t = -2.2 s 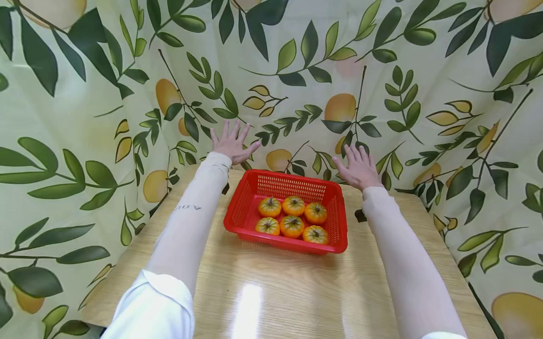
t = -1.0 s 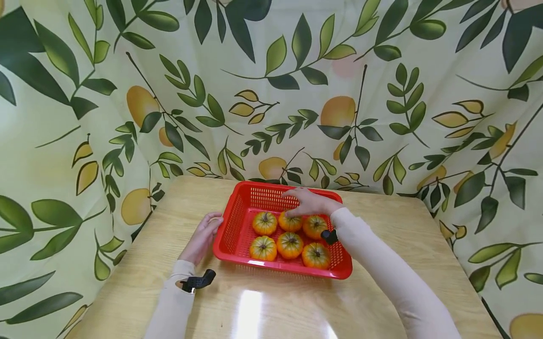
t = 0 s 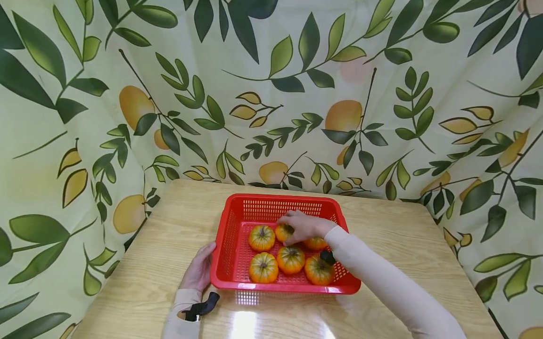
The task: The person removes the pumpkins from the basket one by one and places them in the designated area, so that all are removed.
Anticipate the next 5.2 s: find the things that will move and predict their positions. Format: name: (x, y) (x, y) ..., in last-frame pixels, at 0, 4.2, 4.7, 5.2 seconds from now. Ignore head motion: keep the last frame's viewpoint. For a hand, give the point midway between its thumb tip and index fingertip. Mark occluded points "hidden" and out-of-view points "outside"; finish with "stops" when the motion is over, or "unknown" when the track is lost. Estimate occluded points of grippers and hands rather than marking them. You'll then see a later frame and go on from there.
small orange pumpkin: (286, 233) (354, 217) (351, 222) (351, 228)
right hand: (281, 237) (352, 218) (350, 223) (350, 228)

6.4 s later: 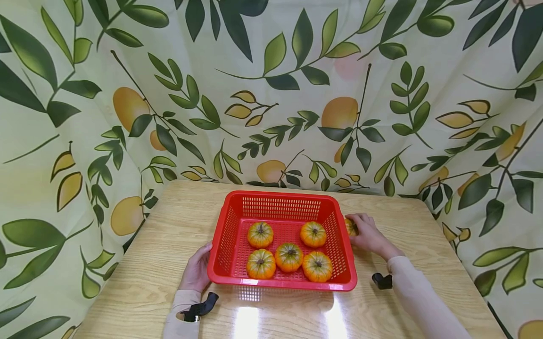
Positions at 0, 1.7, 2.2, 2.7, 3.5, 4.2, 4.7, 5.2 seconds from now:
right hand: (349, 228) (324, 207) (311, 222) (304, 228) (306, 236) stops

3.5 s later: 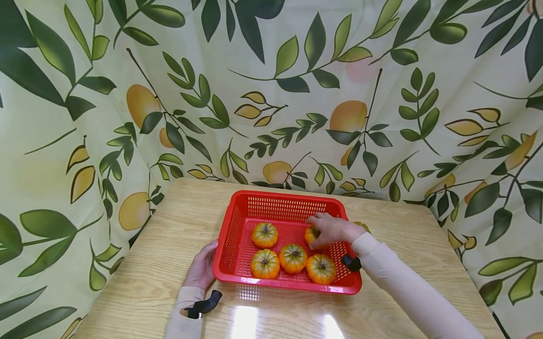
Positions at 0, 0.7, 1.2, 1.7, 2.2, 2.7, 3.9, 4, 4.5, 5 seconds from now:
small orange pumpkin: (316, 236) (316, 237) (316, 237) (315, 236) (315, 229) (320, 219) (353, 205) (356, 205) (371, 207) (378, 213)
right hand: (311, 238) (313, 241) (312, 242) (312, 241) (311, 231) (317, 219) (350, 199) (354, 198) (370, 200) (378, 206)

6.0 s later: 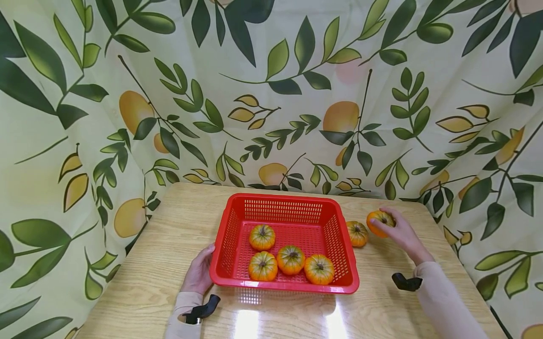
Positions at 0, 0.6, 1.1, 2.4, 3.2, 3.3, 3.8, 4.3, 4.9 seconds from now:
small orange pumpkin: (380, 223) (380, 230) (381, 233) (380, 236) stops
right hand: (381, 214) (382, 221) (383, 225) (384, 228) (383, 228) (383, 228) (387, 222) (384, 203) (361, 195)

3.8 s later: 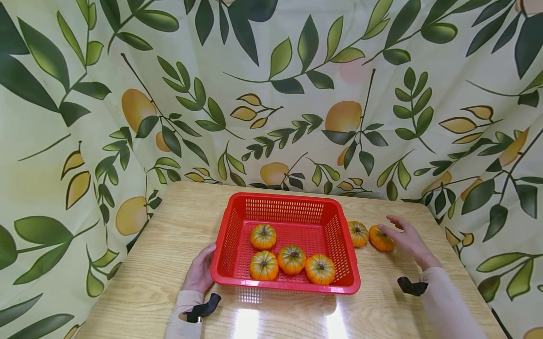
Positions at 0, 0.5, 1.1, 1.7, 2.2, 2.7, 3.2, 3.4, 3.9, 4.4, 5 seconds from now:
left hand: (220, 247) (219, 247) (219, 247) (216, 245) (210, 246) (209, 245) (208, 244) (208, 243) (208, 228) (217, 228) (216, 227)
right hand: (389, 223) (386, 204) (363, 195) (344, 194) (325, 197) (302, 199) (279, 198) (271, 197) (259, 204) (254, 216) (249, 228)

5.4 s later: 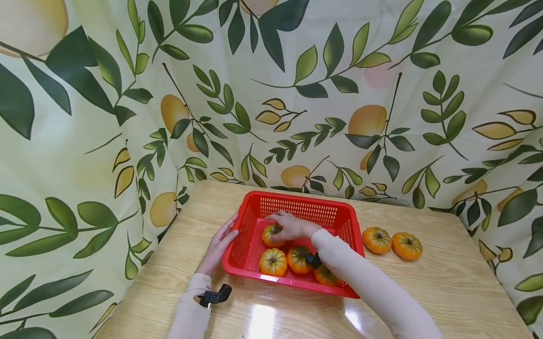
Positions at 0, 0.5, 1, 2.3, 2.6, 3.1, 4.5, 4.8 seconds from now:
small orange pumpkin: (273, 235) (273, 236) (283, 219) (322, 211) (332, 210) (353, 206) (423, 211) (435, 219)
left hand: (239, 224) (238, 224) (238, 224) (238, 224) (238, 224) (233, 225) (232, 238) (232, 238)
right hand: (268, 232) (268, 237) (278, 219) (319, 206) (329, 205) (352, 201) (432, 203) (444, 211)

